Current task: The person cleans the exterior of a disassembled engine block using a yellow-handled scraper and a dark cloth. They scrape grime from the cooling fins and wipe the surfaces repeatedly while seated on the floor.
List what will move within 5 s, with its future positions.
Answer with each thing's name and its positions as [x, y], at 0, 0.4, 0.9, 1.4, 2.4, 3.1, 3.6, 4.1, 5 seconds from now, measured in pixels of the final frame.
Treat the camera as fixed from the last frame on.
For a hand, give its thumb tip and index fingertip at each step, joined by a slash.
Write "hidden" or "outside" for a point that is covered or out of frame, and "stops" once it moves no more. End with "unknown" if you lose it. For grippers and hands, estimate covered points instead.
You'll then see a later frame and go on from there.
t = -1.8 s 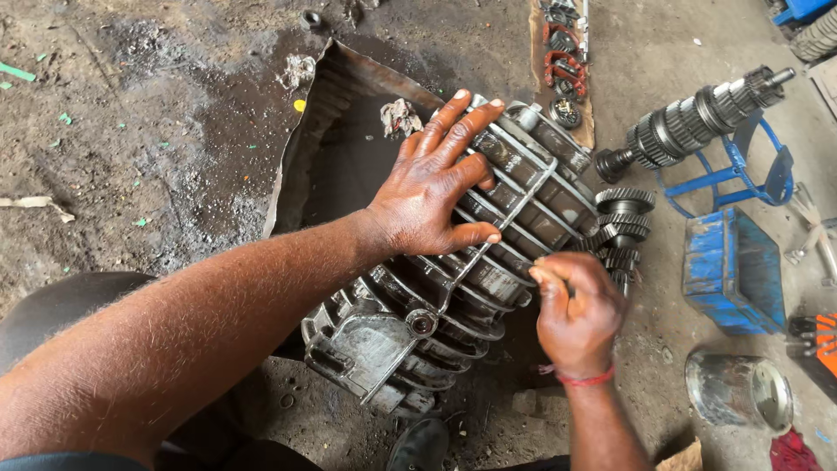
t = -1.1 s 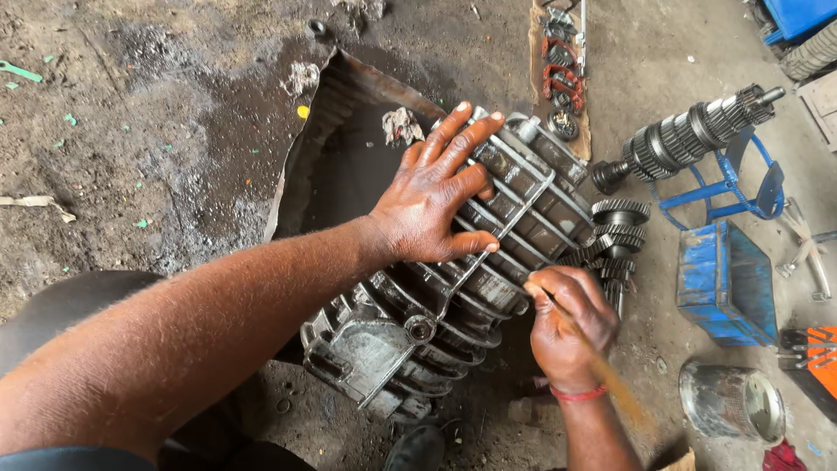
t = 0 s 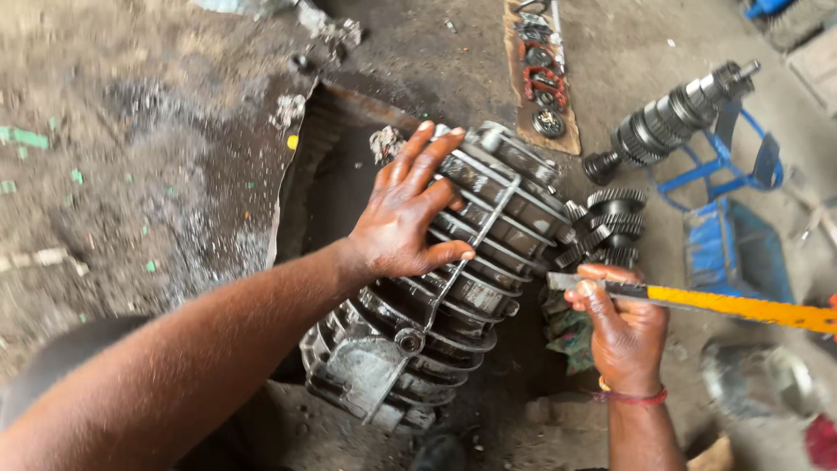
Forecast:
yellow hacksaw-blade scraper: [693, 300] [626, 339] [599, 362] [597, 328] [595, 344] [569, 329] [560, 338] [546, 353] [634, 327]
left hand: [471, 254]/[449, 209] [477, 258]/[453, 204] [475, 254]/[454, 204] [475, 254]/[451, 205] [471, 257]/[448, 206] [474, 260]/[470, 172] [470, 260]/[465, 181] stops
right hand: [582, 284]/[584, 270] [531, 275]/[537, 269] [530, 279]/[528, 269] [523, 267]/[526, 262] [522, 271]/[533, 269] [514, 264]/[524, 263] [506, 271]/[513, 267] [503, 272]/[506, 267] [571, 288]/[574, 281]

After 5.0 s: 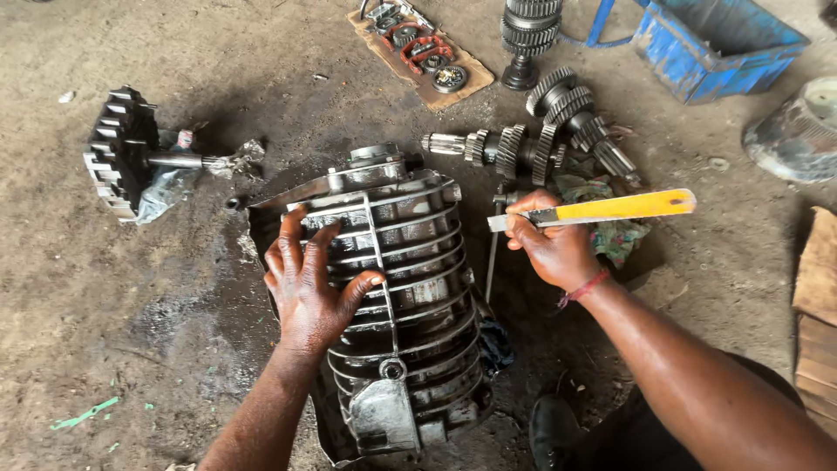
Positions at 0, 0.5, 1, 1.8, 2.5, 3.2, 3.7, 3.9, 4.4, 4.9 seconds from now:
yellow hacksaw-blade scraper: [591, 211] [554, 220] [550, 231] [565, 195] [549, 198] [542, 232] [539, 244] [544, 235] [548, 221] [545, 217]
left hand: [387, 278]/[336, 226] [386, 282]/[334, 228] [380, 284]/[329, 233] [379, 287]/[329, 236] [377, 288]/[327, 238] stops
right hand: [514, 220]/[512, 213] [478, 241]/[469, 231] [466, 237]/[459, 223] [477, 200]/[481, 195] [468, 206]/[470, 201] [460, 217]/[462, 208] [468, 221]/[468, 210] [468, 217]/[469, 207] [469, 213]/[470, 200] [465, 211]/[468, 200]

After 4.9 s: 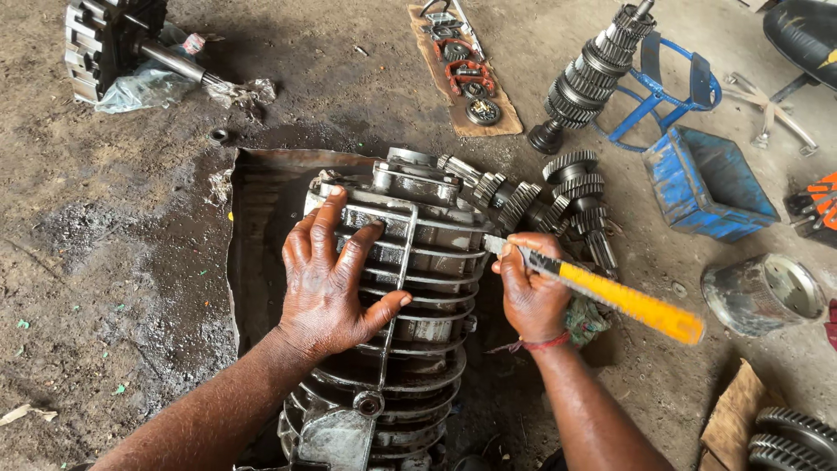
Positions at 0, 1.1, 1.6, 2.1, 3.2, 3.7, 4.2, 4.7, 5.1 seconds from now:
yellow hacksaw-blade scraper: [592, 285] [605, 270] [614, 275] [569, 246] [578, 289] [543, 280] [535, 262] [535, 260] [544, 260]
left hand: [409, 296]/[372, 226] [409, 295]/[372, 226] [412, 295]/[374, 225] [410, 293]/[372, 224] [420, 295]/[383, 224] [414, 285]/[391, 225] [435, 311]/[428, 250] [435, 316]/[427, 257] [389, 252]/[396, 248]
right hand: [512, 250]/[520, 241] [517, 240]/[524, 235] [517, 245]/[523, 234] [516, 238]/[514, 233] [503, 269]/[494, 249] [493, 268]/[481, 249] [489, 248]/[473, 234] [486, 246]/[472, 233] [493, 243]/[481, 229]

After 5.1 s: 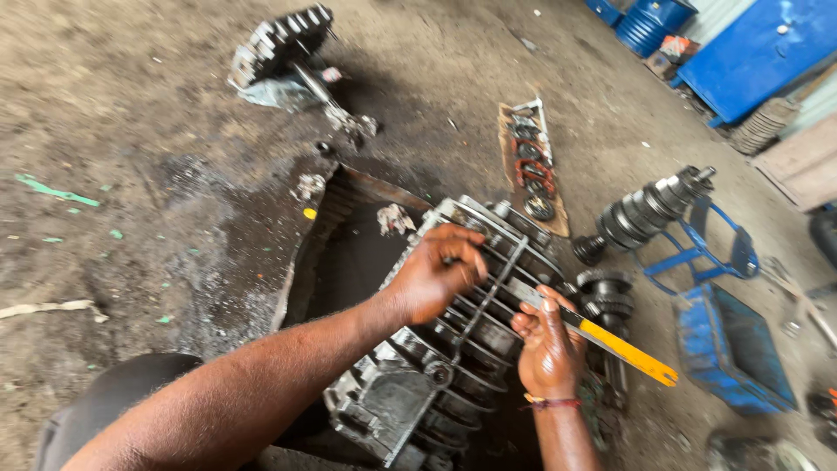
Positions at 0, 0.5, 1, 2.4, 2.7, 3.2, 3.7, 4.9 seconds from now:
yellow hacksaw-blade scraper: [594, 332] [609, 323] [605, 317] [580, 323] [574, 320] [565, 314] [625, 328] [591, 329]
left hand: [483, 269]/[483, 270] [372, 209]/[368, 225] [309, 205]/[308, 218] [317, 341]/[307, 334] [333, 315]/[327, 313] [448, 254]/[430, 244] [491, 314]/[489, 238] [498, 308]/[494, 232]
right hand: [554, 301]/[545, 288] [560, 293]/[554, 282] [554, 289]/[548, 281] [527, 303]/[518, 295] [527, 302]/[517, 294] [524, 298]/[512, 289] [565, 305]/[552, 295] [547, 264]/[546, 255]

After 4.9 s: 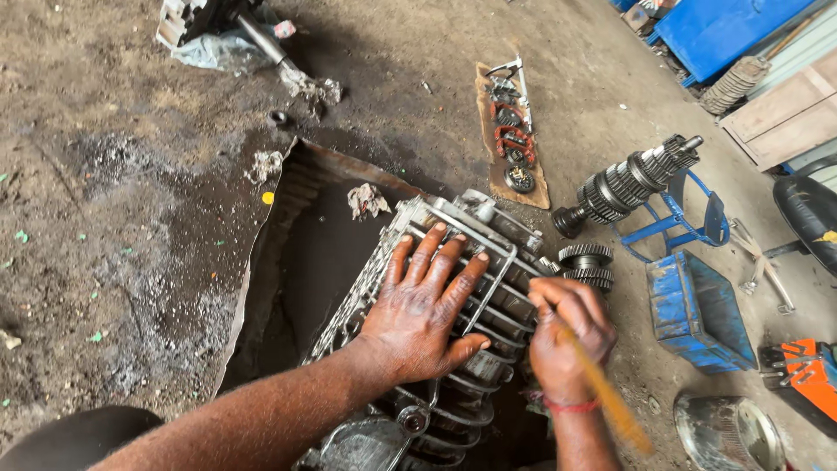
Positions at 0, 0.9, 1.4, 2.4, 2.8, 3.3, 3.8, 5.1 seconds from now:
yellow hacksaw-blade scraper: [591, 372] [592, 362] [600, 329] [597, 349] [592, 331] [585, 309] [588, 363] [573, 330]
right hand: [538, 290]/[538, 280] [546, 294]/[540, 286] [553, 289]/[546, 279] [556, 293]/[548, 283] [550, 293]/[546, 283] [556, 284]/[544, 272] [546, 294]/[538, 287] [552, 290]/[543, 282]

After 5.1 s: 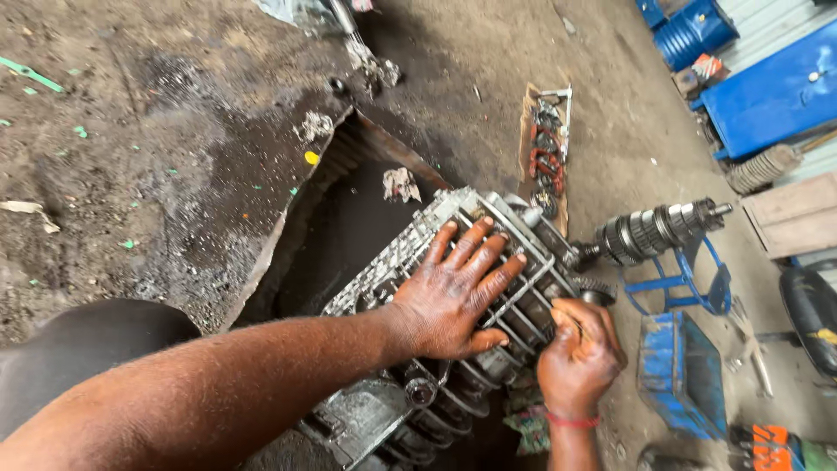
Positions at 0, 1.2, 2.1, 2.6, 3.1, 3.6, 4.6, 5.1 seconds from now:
yellow hacksaw-blade scraper: [588, 343] hidden [599, 374] [657, 355] [631, 393] [525, 435] [533, 382] [528, 390]
left hand: [503, 340]/[518, 253] [498, 340]/[516, 253] [494, 335]/[510, 248] [487, 332]/[505, 250] [485, 331]/[502, 249] [488, 324]/[508, 241] [495, 322]/[515, 243] [497, 322]/[518, 240]
right hand: [577, 301]/[569, 293] [579, 307]/[574, 303] [565, 306]/[564, 296] [609, 332]/[605, 321] [575, 340]/[573, 320] [546, 400]/[534, 351] [532, 328]/[545, 296] [537, 320]/[553, 293]

